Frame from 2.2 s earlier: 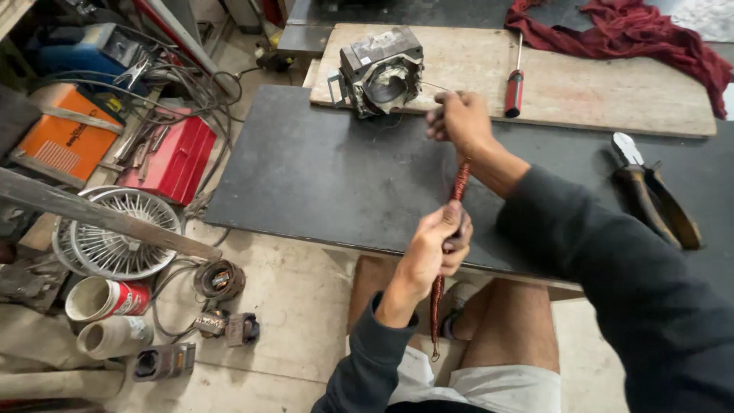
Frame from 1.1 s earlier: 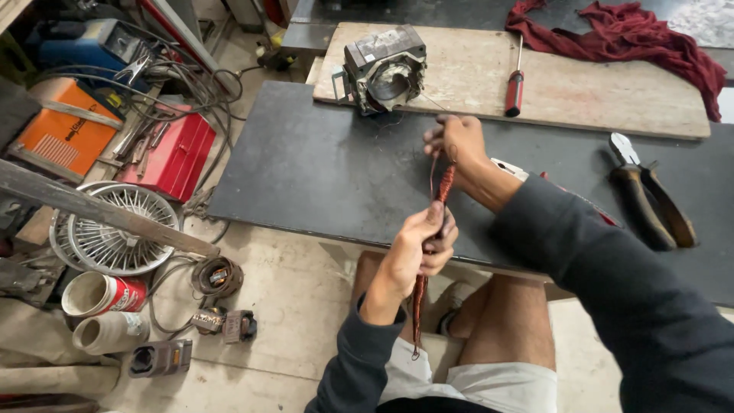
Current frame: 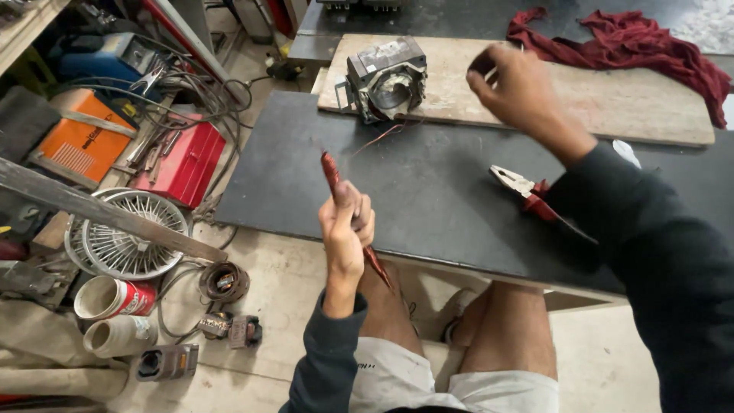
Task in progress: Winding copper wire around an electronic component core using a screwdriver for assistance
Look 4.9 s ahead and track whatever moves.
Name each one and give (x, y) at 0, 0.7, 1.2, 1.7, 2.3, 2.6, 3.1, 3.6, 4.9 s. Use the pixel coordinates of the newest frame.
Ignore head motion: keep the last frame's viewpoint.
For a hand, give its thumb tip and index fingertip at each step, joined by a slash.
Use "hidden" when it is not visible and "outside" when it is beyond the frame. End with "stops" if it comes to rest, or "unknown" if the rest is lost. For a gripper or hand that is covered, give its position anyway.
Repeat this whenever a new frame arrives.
copper wire bundle: (353, 218) (357, 241) (351, 212) (339, 197) (418, 260) (507, 347) (485, 341) (460, 328) (410, 325)
left hand: (339, 188)/(351, 214) (351, 222)/(364, 243) (344, 187)/(358, 210) (326, 177)/(348, 202) (433, 235)/(449, 241) (542, 350)/(542, 332) (518, 340)/(508, 345) (491, 321)/(474, 345) (437, 306)/(429, 334)
right hand: (475, 75)/(479, 74) (411, 26)/(408, 62) (419, 15)/(395, 38) (409, 49)/(403, 58) (452, 16)/(423, 25) (499, 3)/(468, 57) (420, 133)/(445, 146) (429, 123)/(429, 146) (426, 117)/(423, 134)

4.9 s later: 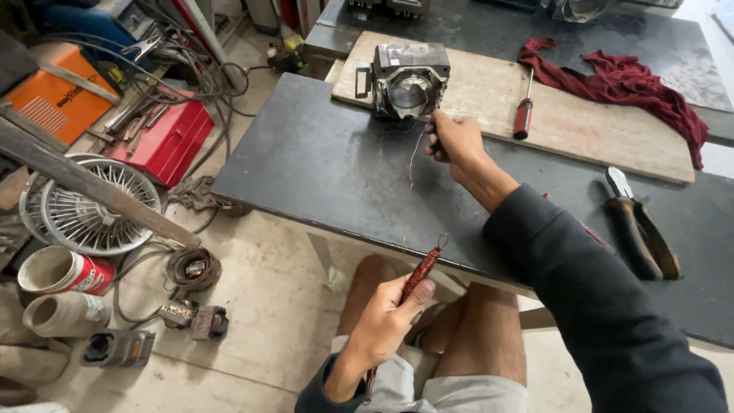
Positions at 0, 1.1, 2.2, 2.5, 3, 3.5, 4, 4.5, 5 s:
copper wire bundle: (401, 301) (383, 299) (417, 79) (462, 161) (435, 274) (395, 334) outside outside outside
red-handled screwdriver: (526, 104) (526, 104) (497, 149) (476, 153) (443, 120) (438, 138) (459, 209) (426, 180) (425, 171)
left hand: (431, 285)/(418, 312) (402, 276)/(398, 299) (472, 56)/(457, 72) (502, 175)/(489, 176) (473, 285)/(446, 287) (423, 348)/(407, 338) outside outside/(79, 406) outside
right hand: (436, 115)/(432, 130) (418, 122)/(420, 161) (506, 161)/(511, 185) (478, 167)/(493, 185) (447, 130)/(448, 146) (438, 145)/(438, 165) (467, 228)/(466, 232) (431, 200)/(432, 181) (430, 185)/(429, 172)

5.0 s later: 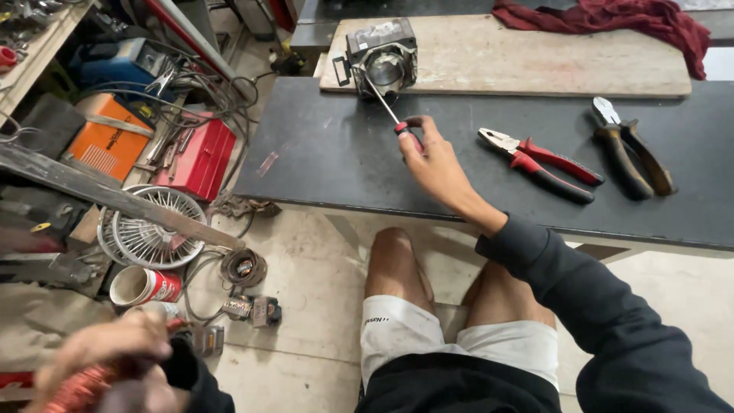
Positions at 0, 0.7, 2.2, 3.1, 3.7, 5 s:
copper wire bundle: (109, 373) (144, 393) (166, 395) (215, 391) (398, 363) (379, 409)
red-handled screwdriver: (401, 128) (387, 126) (382, 124) (389, 95) (409, 91) (424, 100)
left hand: (85, 380)/(78, 335) (159, 370)/(177, 381) (199, 403)/(202, 389) (238, 392)/(244, 368) (424, 379)/(417, 350) outside/(399, 400)
right hand: (405, 139)/(404, 128) (389, 137)/(385, 124) (382, 140)/(384, 117) (394, 104)/(393, 87) (415, 101)/(409, 84) (430, 113)/(432, 87)

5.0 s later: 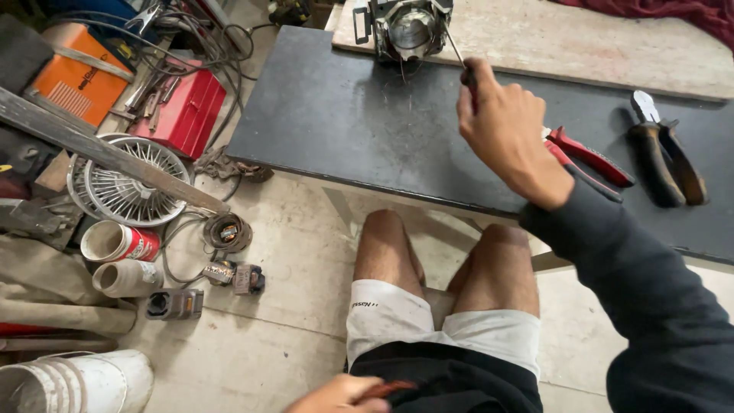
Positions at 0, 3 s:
copper wire bundle: (373, 394) (207, 412)
red-handled screwdriver: (467, 73) (448, 41)
left hand: (378, 405)/(393, 385) (204, 410)/(221, 403)
right hand: (469, 90)/(476, 60) (447, 52)/(451, 36)

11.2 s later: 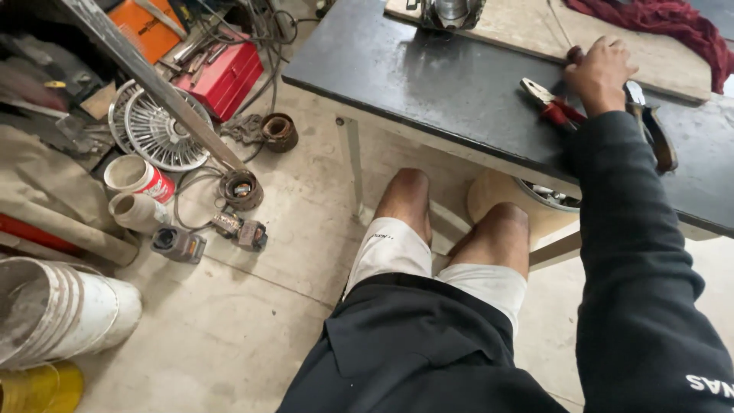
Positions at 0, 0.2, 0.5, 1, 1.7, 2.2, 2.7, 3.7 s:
copper wire bundle: hidden hidden (287, 217) (474, 236) (474, 265) (490, 299) (489, 326) (475, 273)
red-handled screwdriver: (573, 53) (577, 58) (588, 72) stops
right hand: (576, 65)/(602, 44) (538, 61)/(553, 46) (505, 189)/(502, 171) (520, 290)/(516, 270) (479, 307)/(481, 301) (506, 311)/(500, 279) (520, 316)/(522, 317) (518, 297)/(498, 277)

